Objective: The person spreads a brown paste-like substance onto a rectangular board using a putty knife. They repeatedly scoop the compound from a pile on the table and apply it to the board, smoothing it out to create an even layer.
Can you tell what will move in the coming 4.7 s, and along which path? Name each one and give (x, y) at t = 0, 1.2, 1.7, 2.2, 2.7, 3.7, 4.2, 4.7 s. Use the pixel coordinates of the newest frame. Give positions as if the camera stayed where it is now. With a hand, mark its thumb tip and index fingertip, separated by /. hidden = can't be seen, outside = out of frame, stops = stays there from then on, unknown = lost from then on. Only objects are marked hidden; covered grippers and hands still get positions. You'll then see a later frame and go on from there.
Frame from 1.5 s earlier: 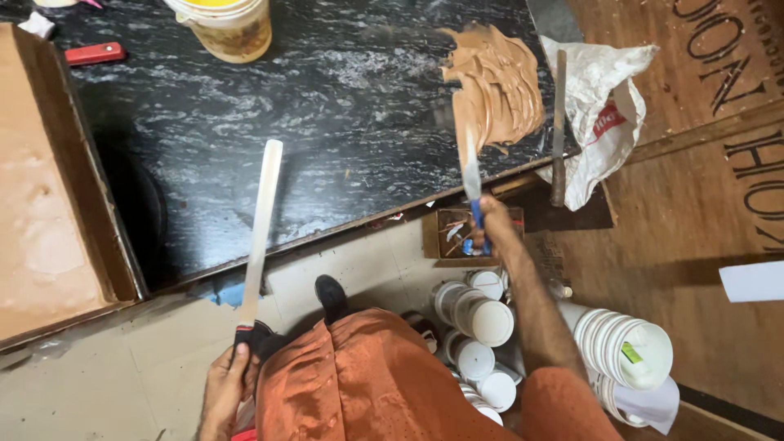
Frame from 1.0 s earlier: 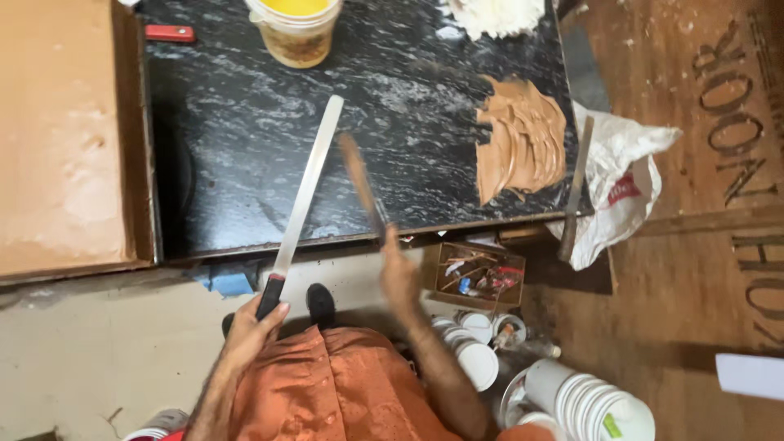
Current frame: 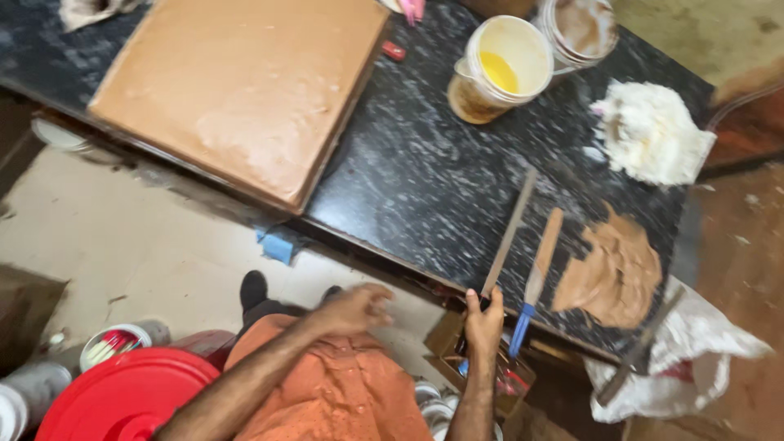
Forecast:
long black-handled knife: (505, 247) outside hidden hidden hidden hidden hidden hidden
rectangular brown frosted cake on a board: (243, 83) (243, 83) (243, 83) (243, 83) (305, 137) (240, 118) (295, 116) (295, 116)
right hand: (470, 291)/(484, 283) outside outside unknown

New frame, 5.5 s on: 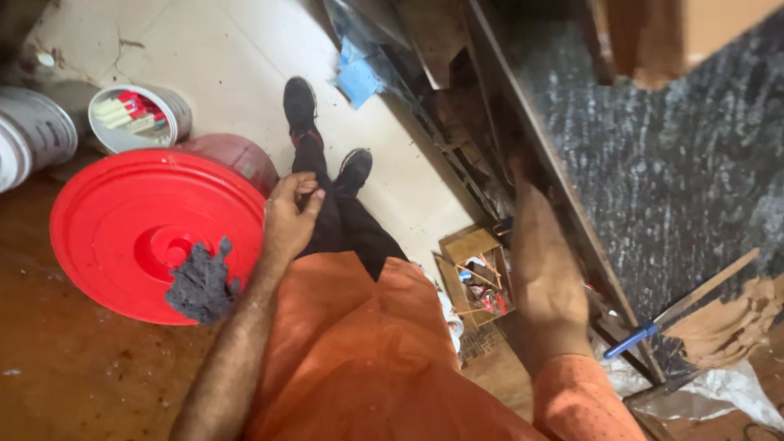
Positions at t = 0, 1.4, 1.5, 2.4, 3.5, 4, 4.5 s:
rectangular brown frosted cake on a board: (692, 27) outside outside outside outside outside outside
white triangular serrated scraper: hidden (764, 28) outside outside (777, 33) (648, 92) (732, 194)
left hand: (318, 192)/(310, 177) outside outside outside (443, 80)/(461, 15) (473, 80)/outside (486, 117)/(496, 58)
right hand: (520, 133)/(516, 130) (738, 73)/(741, 57) outside (724, 22)/outside (739, 82)/(760, 63) (633, 135)/(649, 115) (708, 225)/(717, 214)

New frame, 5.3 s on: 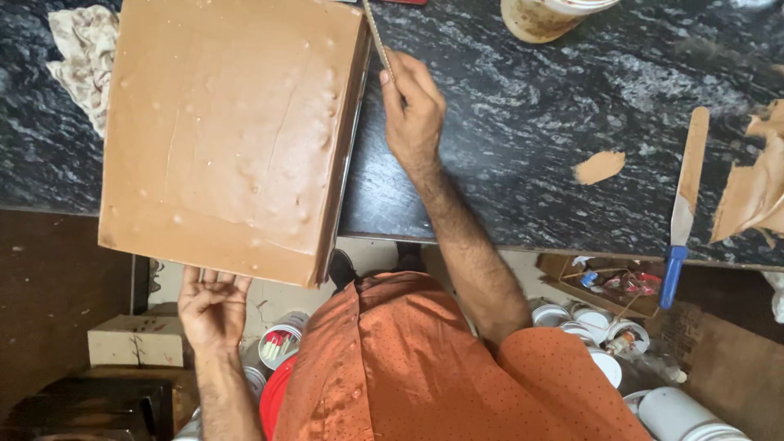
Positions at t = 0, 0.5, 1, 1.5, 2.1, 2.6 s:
rectangular brown frosted cake on a board: (230, 132) (239, 145) (252, 148) (243, 134) (227, 139) (225, 132)
white triangular serrated scraper: (376, 37) (362, 234) (433, 194) (422, 96) (369, 274) (560, 204)
left hand: (223, 290)/(199, 239) (269, 292)/(244, 244) (333, 312)/(336, 266) (280, 288)/(273, 230) (307, 278)/(290, 228) (314, 279)/(298, 229)
right hand: (389, 71)/(390, 47) (385, 262)/(380, 240) (455, 219)/(452, 203) (431, 127)/(431, 105) (398, 295)/(392, 283) (556, 220)/(560, 218)

